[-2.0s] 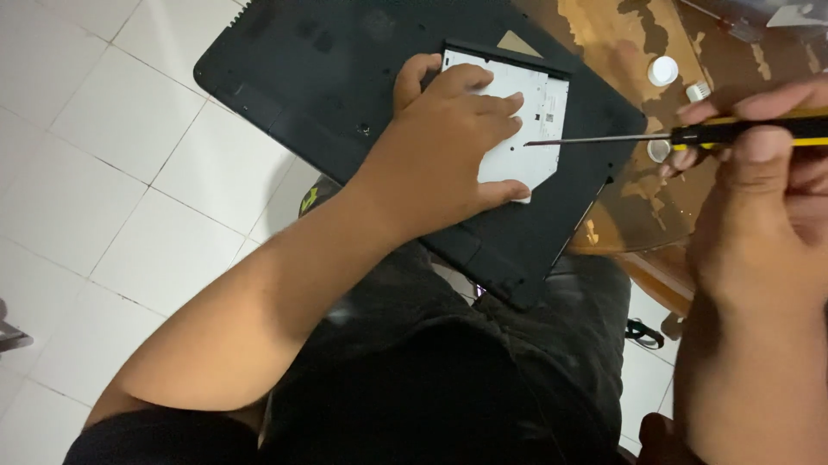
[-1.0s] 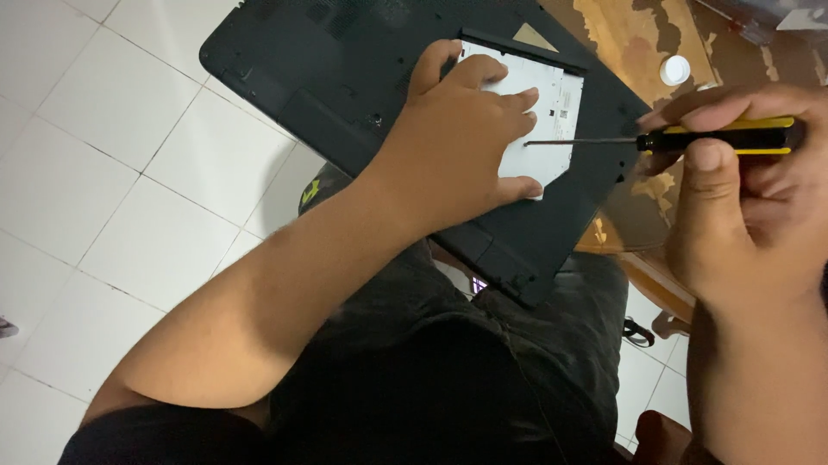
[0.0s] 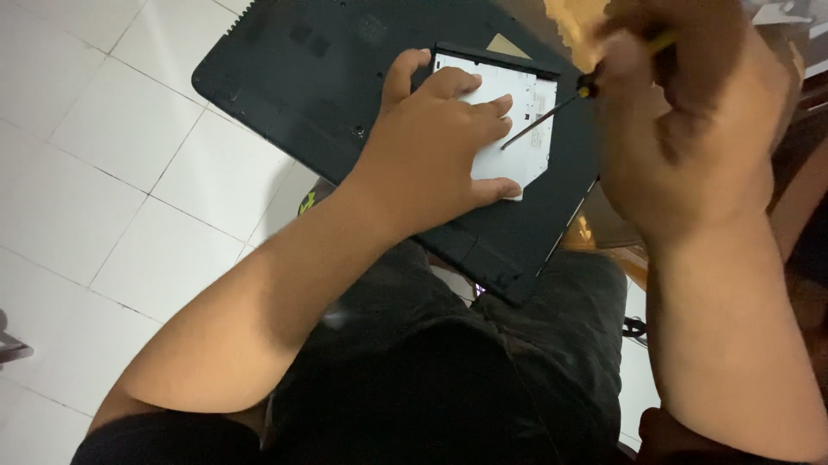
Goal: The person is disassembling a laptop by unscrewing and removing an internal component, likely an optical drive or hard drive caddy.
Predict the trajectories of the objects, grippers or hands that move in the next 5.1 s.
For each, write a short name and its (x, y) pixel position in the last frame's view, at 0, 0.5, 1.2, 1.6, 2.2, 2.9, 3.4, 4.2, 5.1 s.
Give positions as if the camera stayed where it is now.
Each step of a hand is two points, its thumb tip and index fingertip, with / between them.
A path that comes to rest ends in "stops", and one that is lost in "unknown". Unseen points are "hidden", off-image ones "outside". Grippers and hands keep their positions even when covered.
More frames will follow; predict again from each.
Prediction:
yellow and black screwdriver: (593, 84) (585, 76) (603, 79) (597, 83) (586, 81) (593, 94) (775, 117) (720, 100) (652, 160)
left hand: (514, 194)/(500, 130) (512, 193)/(500, 132) (530, 129)/(536, 138) (535, 131)/(528, 138) (524, 133)/(529, 133) (526, 134)/(543, 125) (515, 200)/(519, 110) (513, 194)/(506, 136) (516, 202)/(525, 120)
right hand: (610, 44)/(619, 15) (617, 34)/(615, 0) (597, 62)/(606, 6) (595, 69)/(621, 12) (597, 64)/(607, 12) (598, 65)/(600, 24) (772, 102)/outside (725, 95)/outside (724, 136)/(730, 118)

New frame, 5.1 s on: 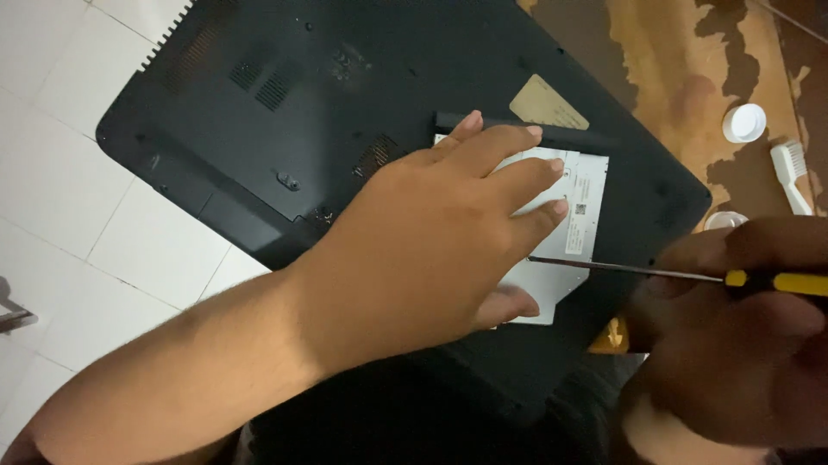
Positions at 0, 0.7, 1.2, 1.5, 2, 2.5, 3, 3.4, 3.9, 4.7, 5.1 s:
silver optical drive with black bezel: (517, 217) (507, 224) (509, 229) (509, 235) (507, 229) (510, 231) (532, 224) (587, 272) outside outside outside
yellow and black screwdriver: (718, 279) (705, 292) (691, 307) (679, 319) (795, 365) (639, 340) (647, 330) (730, 338) outside outside outside
left hand: (520, 317)/(546, 216) (552, 285)/(554, 270) (511, 262)/(559, 277) (521, 267)/(557, 280) (510, 323)/(522, 244) (513, 320)/(538, 241) (487, 334)/(545, 139) (507, 368)/(667, 158) unknown

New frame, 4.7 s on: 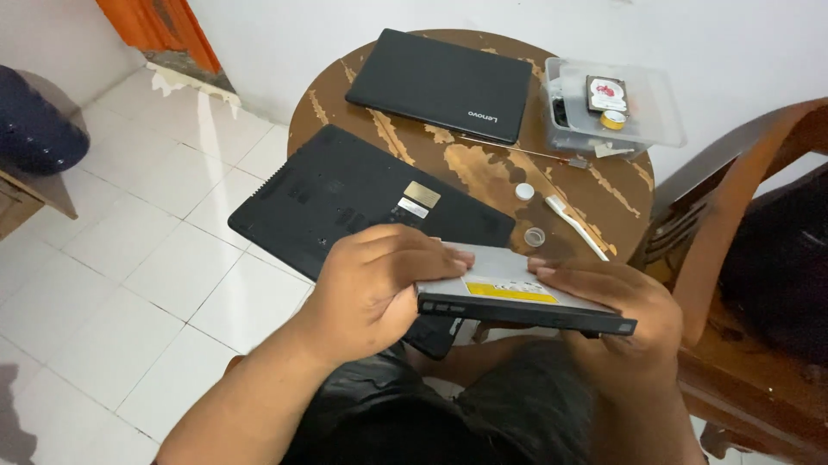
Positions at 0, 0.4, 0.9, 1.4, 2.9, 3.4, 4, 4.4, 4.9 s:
silver optical drive with black bezel: (511, 287) (491, 264) (490, 279) (477, 280) (508, 296) (511, 301) (514, 303) (515, 285) (501, 321)
yellow and black screwdriver: (605, 314) (619, 337) (616, 331) (596, 337) (625, 365) (627, 372) (626, 374) (618, 338) (620, 340)
left hand: (415, 277)/(458, 269) (437, 266)/(454, 262) (459, 285)/(470, 281) (438, 272)/(469, 288) (429, 287)/(470, 286) (460, 309)/(474, 292) (462, 305)/(476, 292) (460, 293)/(450, 292) (458, 297)/(459, 297)
right hand: (548, 298)/(543, 272) (547, 323)/(566, 291) (554, 311)/(542, 294) (557, 319)/(534, 301) (581, 334)/(582, 326) (581, 343)/(580, 334) (577, 330)/(580, 323) (580, 303)/(586, 266) (569, 304)/(572, 282)

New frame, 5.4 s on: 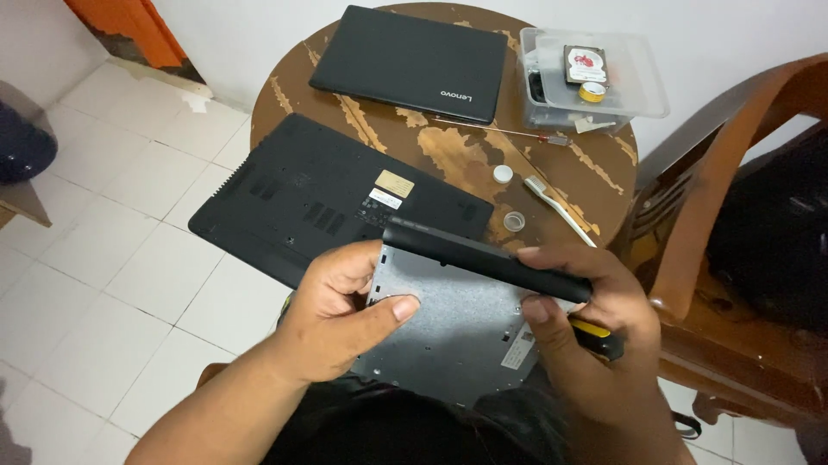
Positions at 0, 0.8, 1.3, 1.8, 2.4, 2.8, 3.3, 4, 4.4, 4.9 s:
silver optical drive with black bezel: (463, 316) (466, 313) (501, 263) (519, 259) (459, 294) (451, 316) (445, 346) (445, 348) (443, 348) (483, 287)
yellow and black screwdriver: (587, 333) (602, 312) (652, 267) (664, 268) (597, 307) (585, 353) (584, 359) (580, 370) (589, 361) (624, 333)
left hand: (410, 299)/(419, 297) (418, 307)/(372, 320) (387, 301)/(408, 192) (451, 341)/(442, 284) (438, 368)/(395, 308) (423, 381)/(393, 326) (395, 335)/(403, 290) (398, 339)/(402, 301) (392, 332)/(396, 292) (384, 317)/(384, 303)
right hand: (530, 299)/(528, 261) (550, 284)/(543, 251) (579, 243)/(598, 191) (601, 231)/(613, 187) (567, 282)/(558, 237) (544, 321)/(522, 289) (530, 331)/(531, 314) (524, 336)/(530, 328) (534, 321)/(538, 317) (587, 322)/(574, 273)

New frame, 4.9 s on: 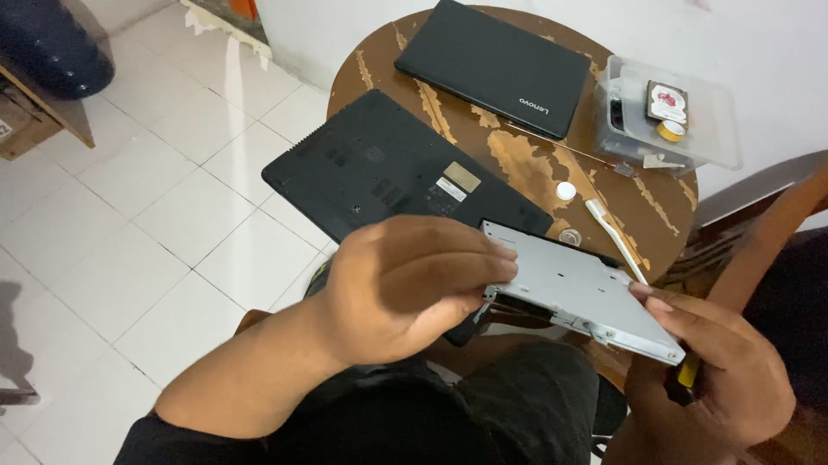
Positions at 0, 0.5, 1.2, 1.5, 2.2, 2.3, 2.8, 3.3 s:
silver optical drive with black bezel: (569, 287) (560, 292) (567, 302) (562, 303) (583, 312) (589, 327) (574, 282) (552, 274)
yellow and black screwdriver: (688, 362) (670, 369) (681, 377) (675, 382) (699, 321) (696, 323) (683, 362) (651, 351)
left hand: (490, 291)/(505, 276) (493, 332)/(502, 333) (470, 342)/(476, 349) (489, 346)/(493, 358) (517, 367)/(506, 338) (517, 394)/(512, 362) (494, 262)/(486, 242) (490, 248)/(476, 235)
right hand: (645, 345)/(650, 294) (620, 349)/(638, 298) (635, 353)/(648, 305) (617, 363)/(645, 309) (641, 383)/(675, 306) (651, 391)/(679, 317) (642, 309)/(661, 319) (614, 301)/(635, 322)

